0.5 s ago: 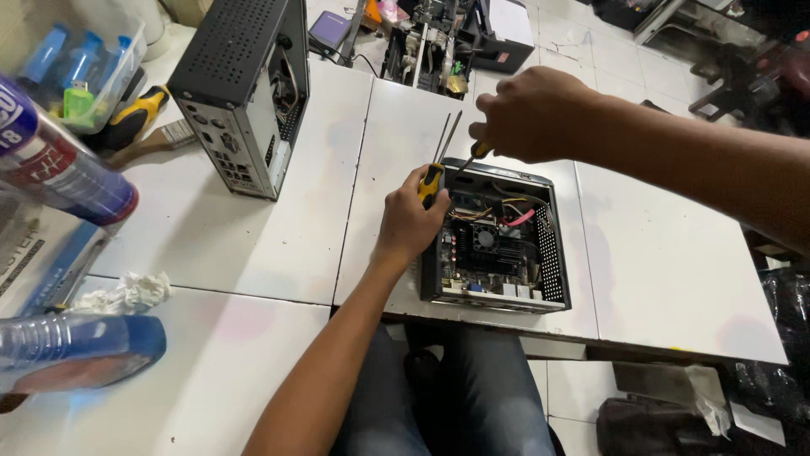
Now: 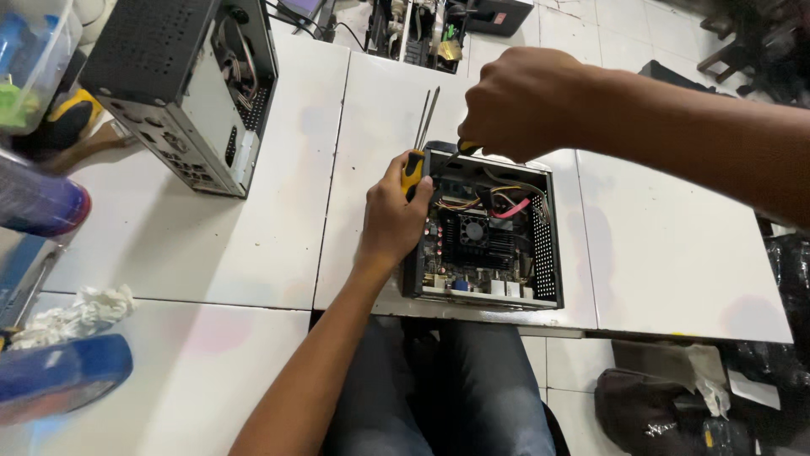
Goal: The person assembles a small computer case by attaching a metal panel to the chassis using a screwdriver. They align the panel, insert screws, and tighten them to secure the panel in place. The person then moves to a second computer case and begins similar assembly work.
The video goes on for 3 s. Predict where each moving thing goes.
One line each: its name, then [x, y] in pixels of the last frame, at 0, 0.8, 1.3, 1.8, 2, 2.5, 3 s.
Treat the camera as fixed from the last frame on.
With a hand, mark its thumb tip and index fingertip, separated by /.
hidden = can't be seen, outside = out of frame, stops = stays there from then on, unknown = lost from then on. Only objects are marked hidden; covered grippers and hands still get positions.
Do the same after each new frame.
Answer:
small open computer case with motherboard and fan: [483, 231] [498, 220] [502, 220] [480, 229] stops
single yellow-black screwdriver: [467, 144] [461, 141] [467, 150] [464, 151] [465, 137] [455, 144] [462, 123]
left hand: [428, 177]/[417, 155] [433, 183]/[414, 153] [438, 186]/[417, 198] [426, 185]/[412, 189] stops
right hand: [487, 135]/[497, 130] [474, 156]/[496, 138] [502, 133]/[507, 141] [468, 153]/[484, 135] [463, 145]/[465, 110] [490, 123]/[490, 136] [456, 99]/[467, 85]

